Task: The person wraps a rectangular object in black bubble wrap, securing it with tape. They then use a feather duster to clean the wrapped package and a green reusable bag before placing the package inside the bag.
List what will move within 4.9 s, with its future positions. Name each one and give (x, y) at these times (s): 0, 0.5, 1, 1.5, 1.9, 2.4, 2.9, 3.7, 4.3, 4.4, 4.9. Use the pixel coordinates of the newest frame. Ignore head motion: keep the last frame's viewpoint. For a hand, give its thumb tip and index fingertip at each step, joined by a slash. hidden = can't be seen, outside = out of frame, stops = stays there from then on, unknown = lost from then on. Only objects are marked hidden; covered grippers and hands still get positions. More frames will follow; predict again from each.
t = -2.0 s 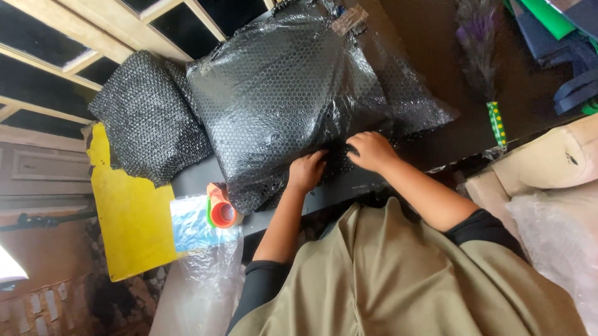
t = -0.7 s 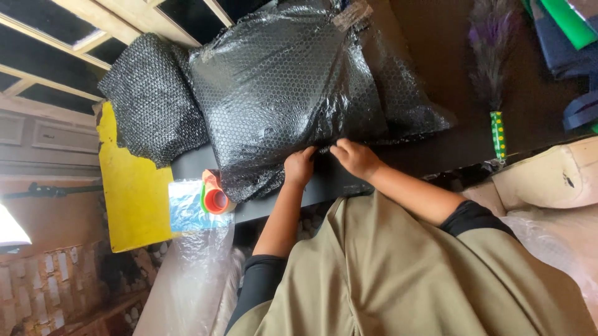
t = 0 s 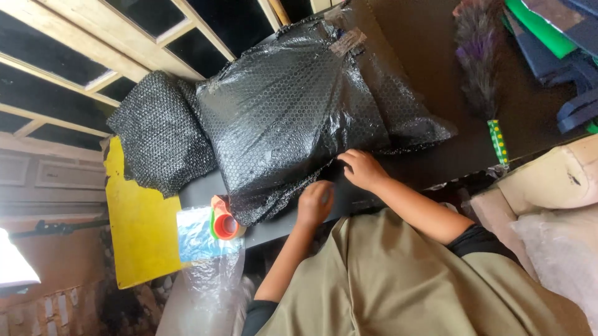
black bubble-wrapped package: (304, 114) (299, 119) (299, 122) (297, 121) (295, 117) (295, 114) (301, 112) (299, 100) (293, 114) (293, 114) (296, 119)
strip of clear tape: hidden hidden (400, 197) (351, 197) (333, 180) (311, 160) (327, 159) hidden hidden hidden hidden
left hand: (333, 190)/(333, 184) (327, 177)/(327, 162) (324, 178)/(324, 162) (320, 177)/(323, 161) (320, 177)/(321, 164) (336, 180)/(331, 165) (329, 178)/(324, 167) (257, 225)/(249, 224) (254, 198)/(249, 202) (256, 200)/(250, 201) (259, 203)/(255, 195)
right hand: (345, 167)/(338, 157) (406, 165)/(410, 155) (409, 196)/(416, 197) (358, 197)/(356, 195) (317, 165)/(319, 168) (305, 157)/(312, 157) (342, 170)/(326, 161) (334, 202)/(325, 196) (262, 196)/(264, 202) (261, 197)/(266, 201) (253, 207)/(258, 209)

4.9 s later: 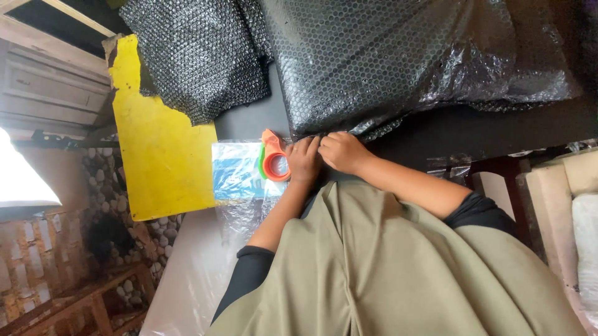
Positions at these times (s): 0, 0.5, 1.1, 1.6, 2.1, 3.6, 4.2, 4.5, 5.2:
black bubble-wrapped package: (400, 45) (395, 32) (400, 22) (392, 40) (388, 41) (391, 38) (396, 28) (398, 23) (440, 15)
strip of clear tape: hidden hidden hidden (456, 159) (456, 159) (324, 135) (317, 110) hidden hidden
left hand: (320, 146)/(319, 137) (311, 142)/(313, 136) (309, 128)/(292, 107) (307, 130)/(301, 109) (308, 128)/(301, 109) (310, 127)/(302, 110) (311, 125)/(301, 108) (313, 126)/(303, 108) (491, 109)/(506, 86)
right hand: (321, 149)/(326, 153) (340, 126)/(343, 129) (340, 126)/(347, 105) (444, 94)/(446, 82) (482, 162)/(466, 165) (325, 142)/(330, 143) (326, 126)/(319, 112) (335, 140)/(326, 121) (572, 102)/(591, 85)

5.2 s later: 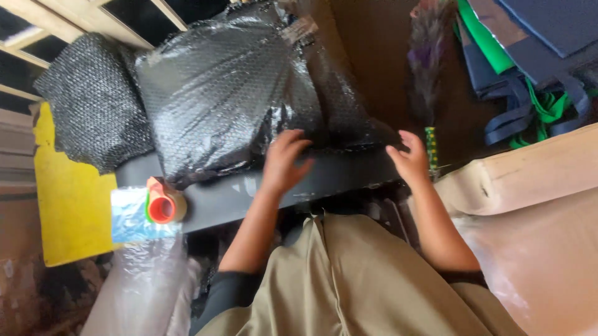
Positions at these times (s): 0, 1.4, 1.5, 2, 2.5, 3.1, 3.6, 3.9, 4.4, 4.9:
black bubble-wrapped package: (243, 93) (254, 91) (255, 89) (257, 90) (258, 90) (257, 89) (257, 89) (255, 92) (249, 98) (253, 91)
left hand: (311, 159)/(310, 142) (349, 144)/(351, 145) (350, 146)/(351, 146) (348, 148)/(349, 147) (350, 143)/(352, 143) (347, 141)/(348, 142) (341, 152)/(351, 140) (318, 173)/(319, 168) (271, 227)/(274, 223) (345, 171)/(349, 155)
right hand: (388, 148)/(401, 133) (371, 142)/(382, 128) (374, 146)/(379, 133) (351, 143)/(347, 134) (356, 161)/(349, 132) (349, 155)/(360, 142) (360, 122)/(365, 123) (360, 139)/(369, 119) (369, 136)/(392, 123) (365, 145)/(367, 137)

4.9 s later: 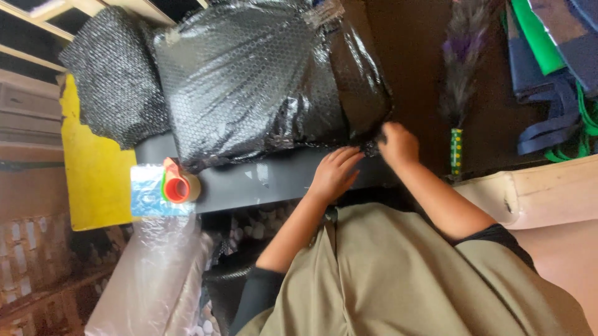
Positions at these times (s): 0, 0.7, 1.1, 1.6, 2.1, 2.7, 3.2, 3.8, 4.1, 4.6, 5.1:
black bubble-wrapped package: (269, 79) (272, 78) (270, 79) (274, 78) (272, 81) (273, 85) (274, 97) (276, 98) (274, 93) (272, 79) (271, 75)
strip of clear tape: hidden hidden hidden (330, 190) (330, 190) (330, 190) (314, 196) (313, 196) (309, 195) (339, 178) (383, 121)
left hand: (358, 170)/(363, 155) (349, 135)/(339, 137) (343, 138)/(342, 145) (379, 152)/(379, 137) (374, 137)/(376, 137) (371, 140)/(369, 137) (312, 204)/(313, 209) (306, 205)/(308, 207) (302, 204)/(302, 205) (341, 177)/(333, 177) (374, 117)/(368, 127)
right hand: (382, 142)/(385, 134) (408, 142)/(413, 132) (394, 148)/(386, 133) (386, 155)/(381, 142) (381, 141)/(387, 144) (387, 124)/(394, 120) (381, 123)/(390, 119) (381, 123)/(390, 119) (380, 124)/(387, 118) stops

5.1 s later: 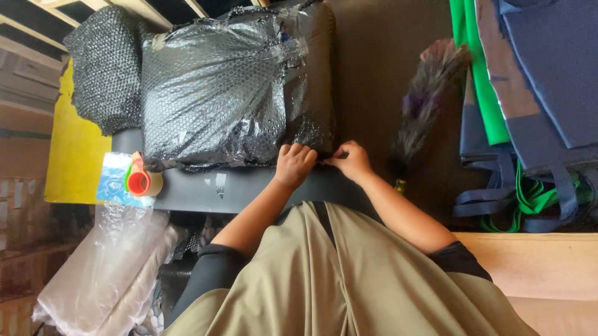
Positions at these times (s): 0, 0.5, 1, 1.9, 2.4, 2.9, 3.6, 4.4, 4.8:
feather duster with green handle: (419, 123) (419, 123) (419, 123) (419, 123) (419, 123) (401, 86) (169, 76) (183, 79) (211, 113)
left hand: (315, 152)/(309, 160) (321, 164)/(308, 149) (324, 162)/(309, 144) (317, 158)/(319, 145) (261, 185)/(258, 177) (170, 210)/(168, 206) (178, 166)/(151, 136) (180, 169)/(146, 136) (182, 168)/(146, 135)
right hand: (326, 161)/(334, 158) (328, 163)/(335, 160) (324, 167)/(337, 161) (339, 158)/(347, 150) (415, 179)/(441, 186) (388, 131)/(388, 137) (203, 125)/(205, 112) (236, 122)/(237, 111) (285, 155)/(289, 143)

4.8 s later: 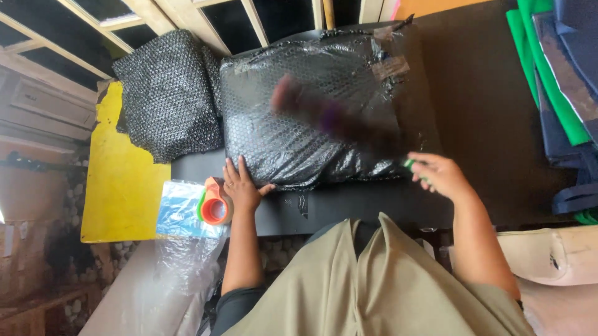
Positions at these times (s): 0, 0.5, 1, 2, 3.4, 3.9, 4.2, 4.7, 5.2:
black bubble-wrapped package: (324, 110) (324, 110) (324, 110) (324, 110) (377, 152) (337, 85) (337, 97) (336, 125) (336, 125)
feather duster with green handle: (348, 128) (354, 142) (386, 115) (481, 100) (573, 112) (573, 112) (573, 112) (499, 106) (228, 132)
left hand: (274, 189)/(238, 157) (273, 190)/(238, 156) (274, 191)/(239, 157) (277, 186)/(241, 158) (144, 209)/(169, 169) (247, 144)/(231, 146) (247, 147)/(233, 150) (255, 177)/(230, 166) (290, 179)/(275, 186)
right hand: (415, 166)/(411, 155) (416, 172)/(410, 160) (444, 160)/(437, 147) (483, 166)/(486, 152) (591, 192)/(579, 130) (436, 120)/(455, 111) (430, 123)/(449, 115) (468, 189)/(483, 185) (378, 166)/(373, 147)

